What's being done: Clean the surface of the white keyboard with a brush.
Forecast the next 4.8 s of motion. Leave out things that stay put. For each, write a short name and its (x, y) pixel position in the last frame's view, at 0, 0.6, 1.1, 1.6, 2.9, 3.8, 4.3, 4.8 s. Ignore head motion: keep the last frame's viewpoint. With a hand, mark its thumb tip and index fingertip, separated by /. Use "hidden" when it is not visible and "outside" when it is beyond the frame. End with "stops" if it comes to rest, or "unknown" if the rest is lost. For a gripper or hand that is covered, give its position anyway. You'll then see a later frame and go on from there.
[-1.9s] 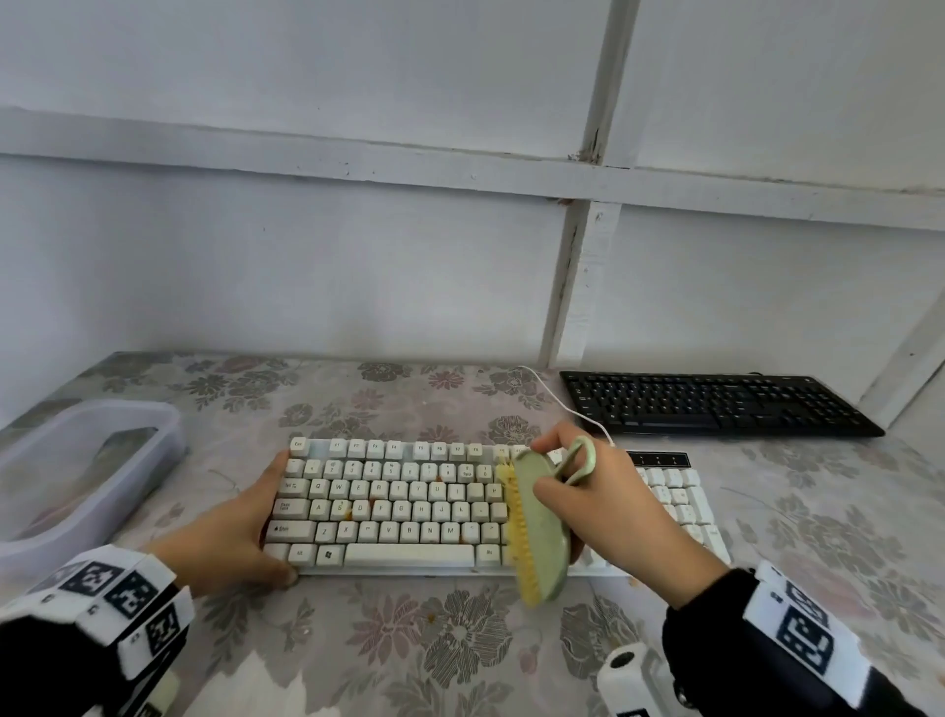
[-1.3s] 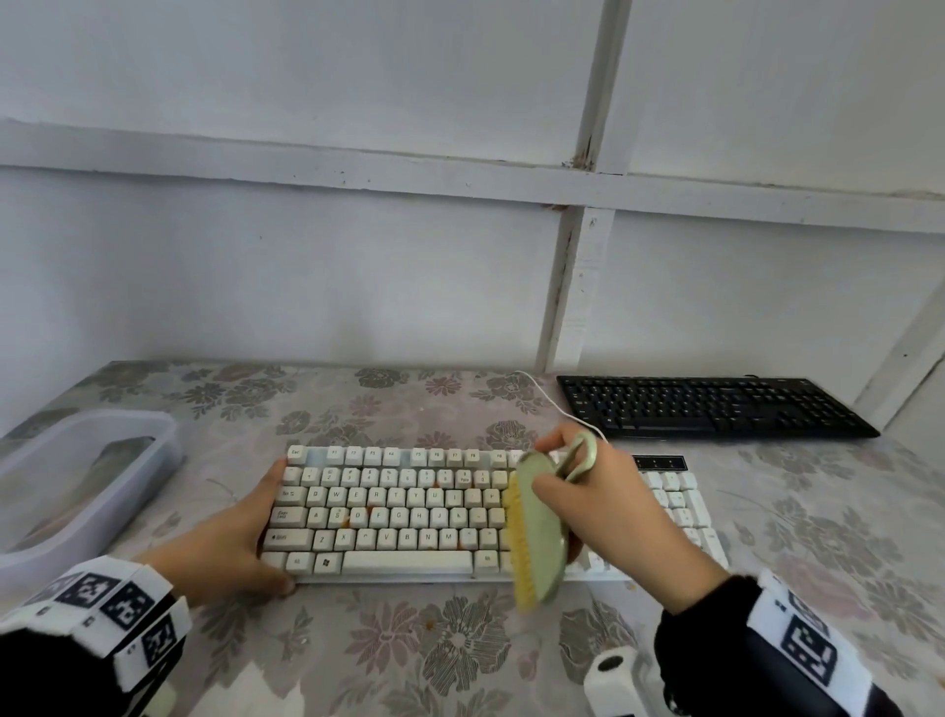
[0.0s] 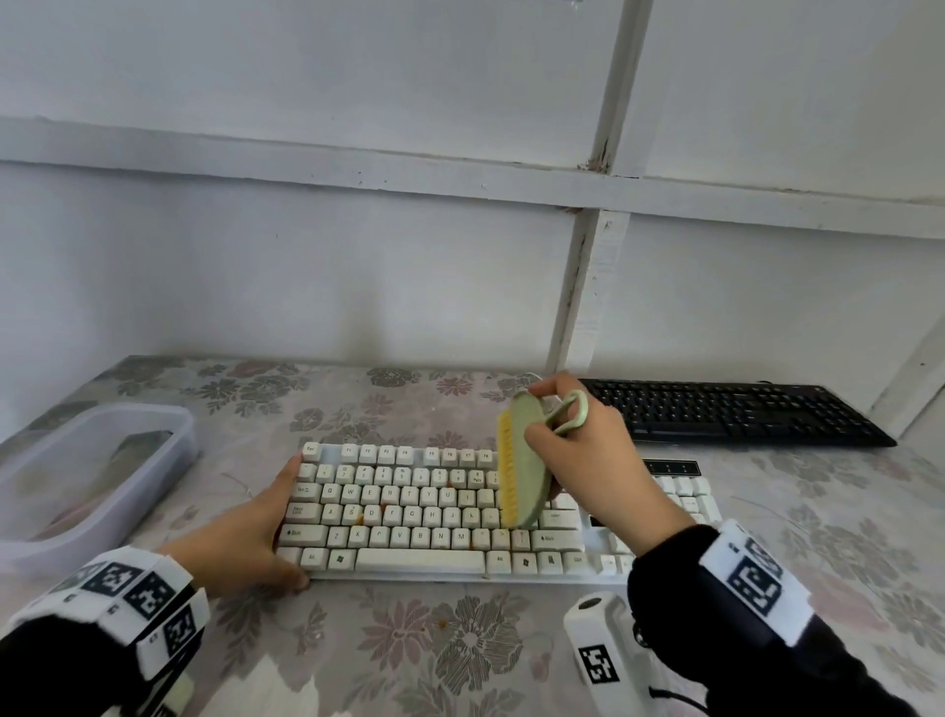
green brush with yellow bristles: (523, 460) (512, 502) (508, 456) (507, 464) (472, 445) (476, 542) (474, 502) (451, 449)
right hand: (535, 426)/(523, 404) (521, 465)/(513, 443) (527, 428)/(513, 399) (525, 431)/(512, 409) (486, 413)/(479, 388) (483, 492)/(469, 472) (483, 464)/(472, 447) (469, 419)/(457, 391)

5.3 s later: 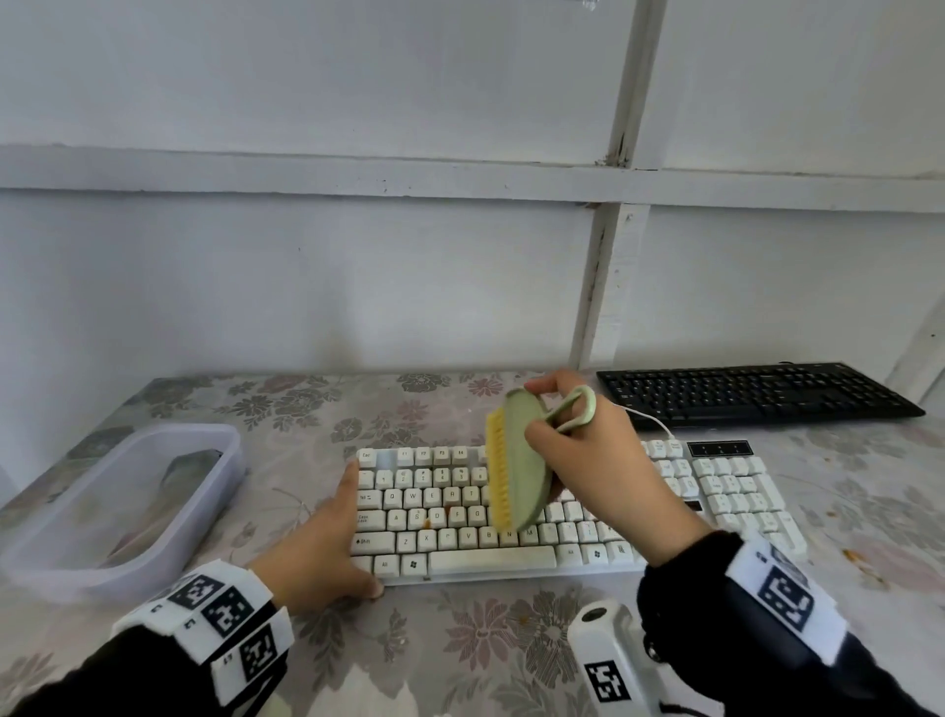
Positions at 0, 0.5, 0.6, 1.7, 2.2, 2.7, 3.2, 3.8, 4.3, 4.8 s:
green brush with yellow bristles: (518, 461) (510, 472) (505, 476) (492, 518) (485, 525) (479, 524) (472, 447) (472, 485) (470, 488) (456, 464)
right hand: (535, 425)/(521, 399) (527, 433)/(511, 412) (515, 442)/(501, 421) (488, 462)/(481, 448) (491, 482)/(478, 465) (487, 478)/(472, 460) (484, 417)/(473, 386) (487, 450)/(472, 424) (485, 453)/(470, 428) (467, 438)/(455, 405)

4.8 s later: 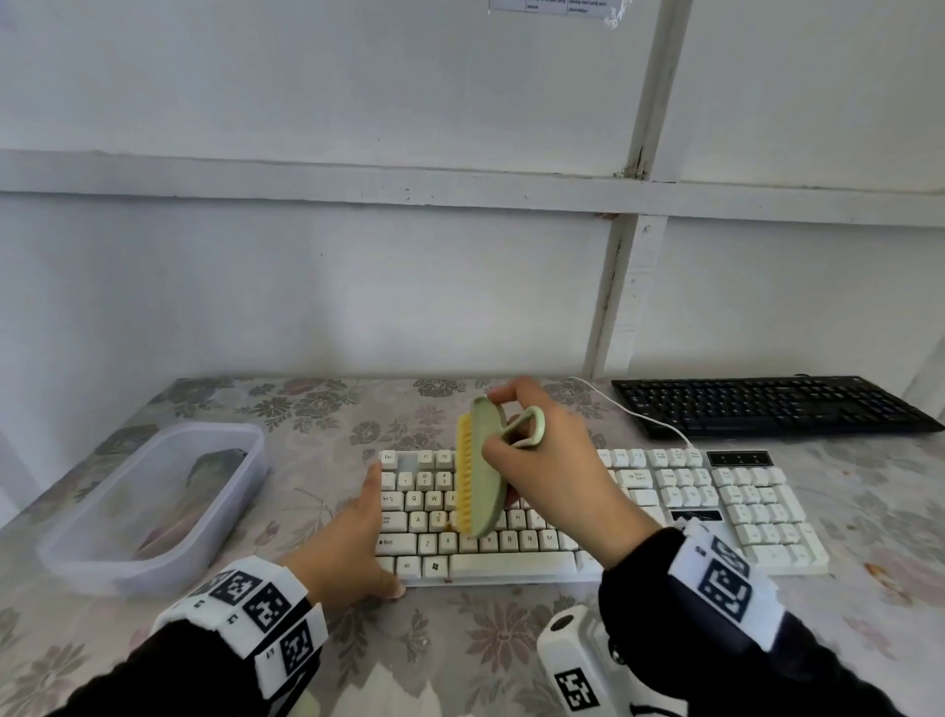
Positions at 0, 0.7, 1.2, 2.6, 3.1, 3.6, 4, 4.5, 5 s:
green brush with yellow bristles: (481, 467) (484, 505) (480, 499) (455, 540) (458, 557) (432, 509) (437, 492) (437, 514) (421, 480)
right hand: (492, 442)/(481, 409) (493, 468)/(480, 445) (489, 462)/(478, 440) (456, 493)/(443, 472) (457, 505)/(442, 485) (436, 469)/(426, 448) (448, 454)/(435, 431) (442, 477)/(432, 456) (428, 446)/(419, 418)

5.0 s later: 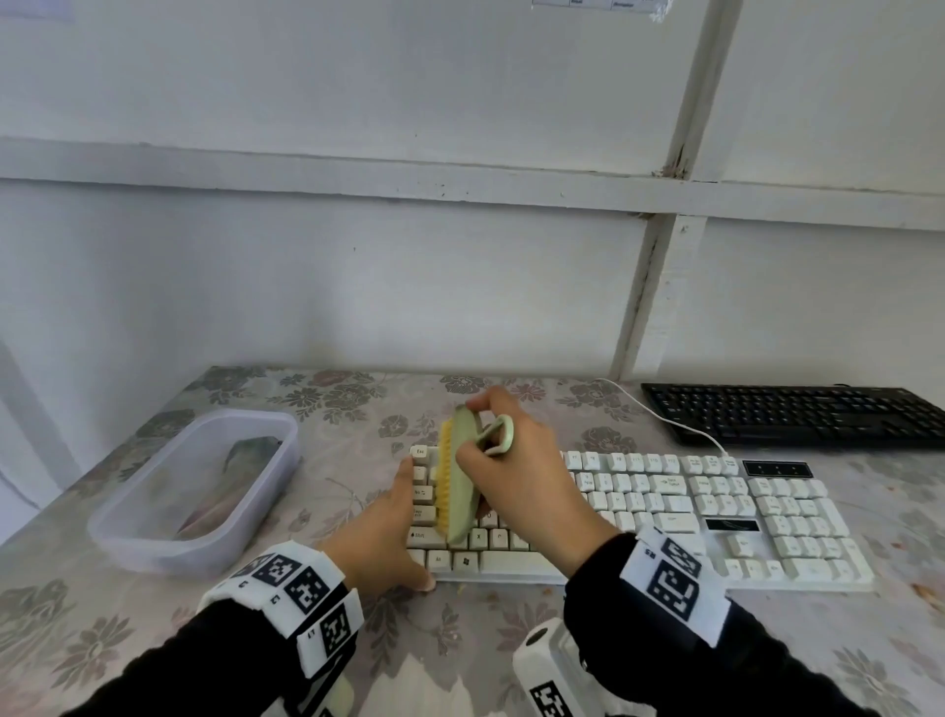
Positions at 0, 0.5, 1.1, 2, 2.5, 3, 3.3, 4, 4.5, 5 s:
green brush with yellow bristles: (458, 475) (452, 510) (453, 536) (459, 445) (450, 452) (491, 453) (471, 458) (618, 452) (596, 459) (654, 458)
left hand: (439, 579)/(408, 445) (441, 573)/(415, 439) (452, 555)/(418, 439) (443, 573)/(408, 444) (444, 577)/(423, 452) (438, 578)/(416, 446) (439, 581)/(418, 448) (436, 586)/(424, 448) (436, 584)/(418, 446) (439, 580)/(430, 448)
right hand: (466, 441)/(457, 413) (456, 468)/(446, 448) (455, 486)/(442, 463) (459, 421)/(460, 433) (449, 433)/(449, 448) (496, 436)/(504, 456) (477, 437)/(481, 453) (625, 436)/(626, 440) (613, 447)/(616, 452) (673, 445)/(680, 451)

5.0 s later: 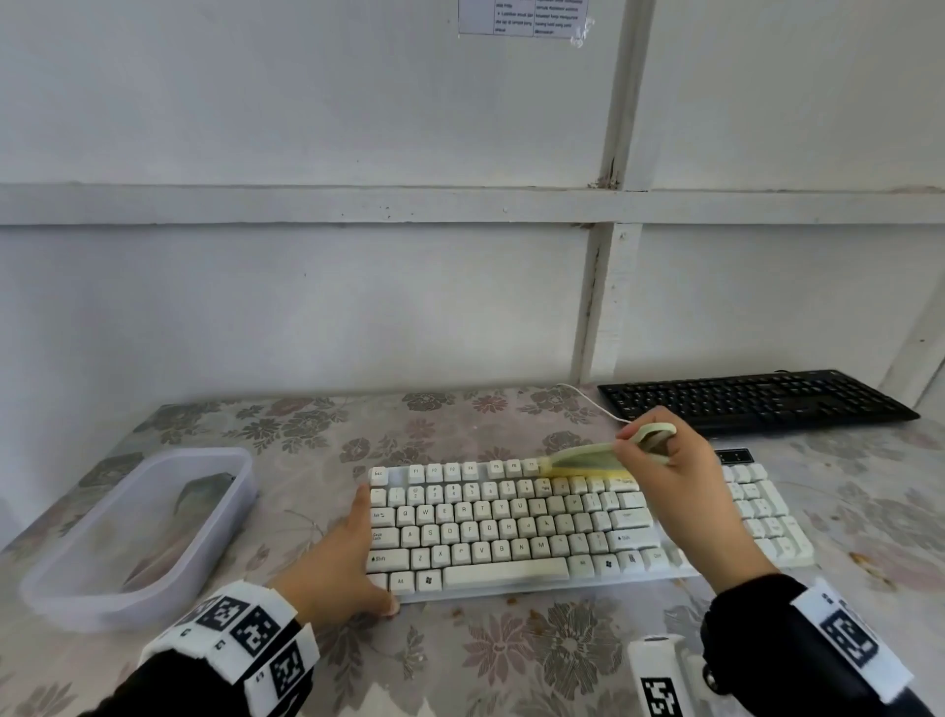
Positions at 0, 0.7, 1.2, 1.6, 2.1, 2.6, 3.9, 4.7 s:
green brush with yellow bristles: (600, 458) (648, 451) (709, 454) (768, 443) (658, 424) (410, 484) (488, 484) (546, 487)
right hand: (616, 444)/(622, 449) (674, 434)/(677, 438) (733, 436)/(741, 440) (791, 426)/(793, 427) (670, 406)/(675, 405) (414, 461)/(420, 460) (490, 463)/(496, 470) (554, 469)/(560, 475)

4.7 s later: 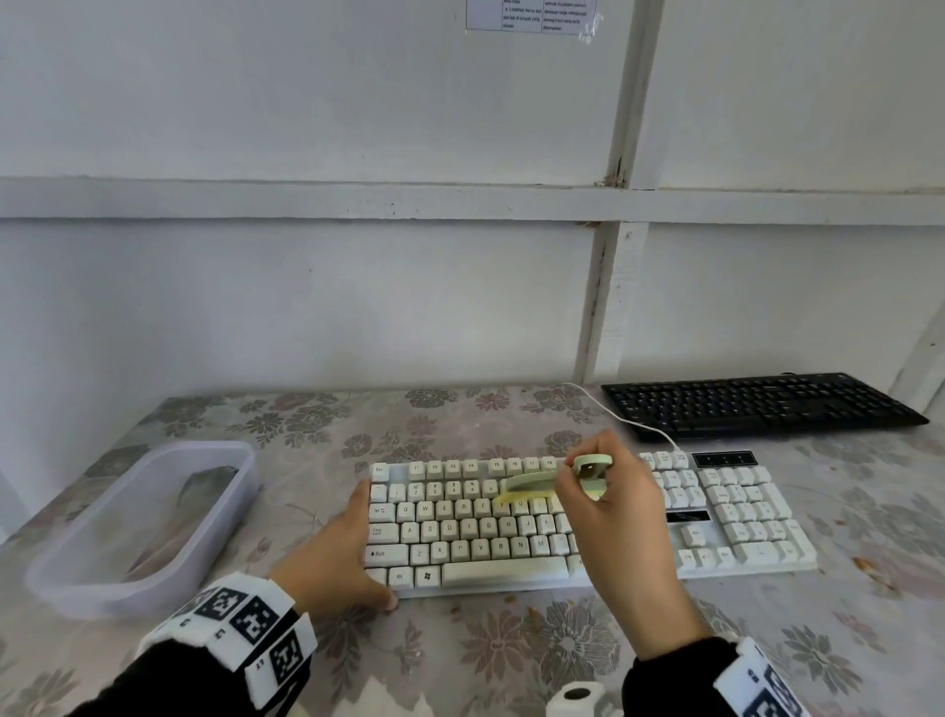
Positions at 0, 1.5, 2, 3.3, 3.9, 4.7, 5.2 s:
green brush with yellow bristles: (546, 485) (701, 465) (729, 465) (401, 508) (460, 505) (547, 499) (595, 501)
right hand: (555, 467)/(560, 474) (717, 448)/(722, 454) (750, 452)/(762, 461) (401, 492)/(410, 487) (466, 480)/(470, 475) (556, 488)/(562, 492) (612, 485)/(621, 493)

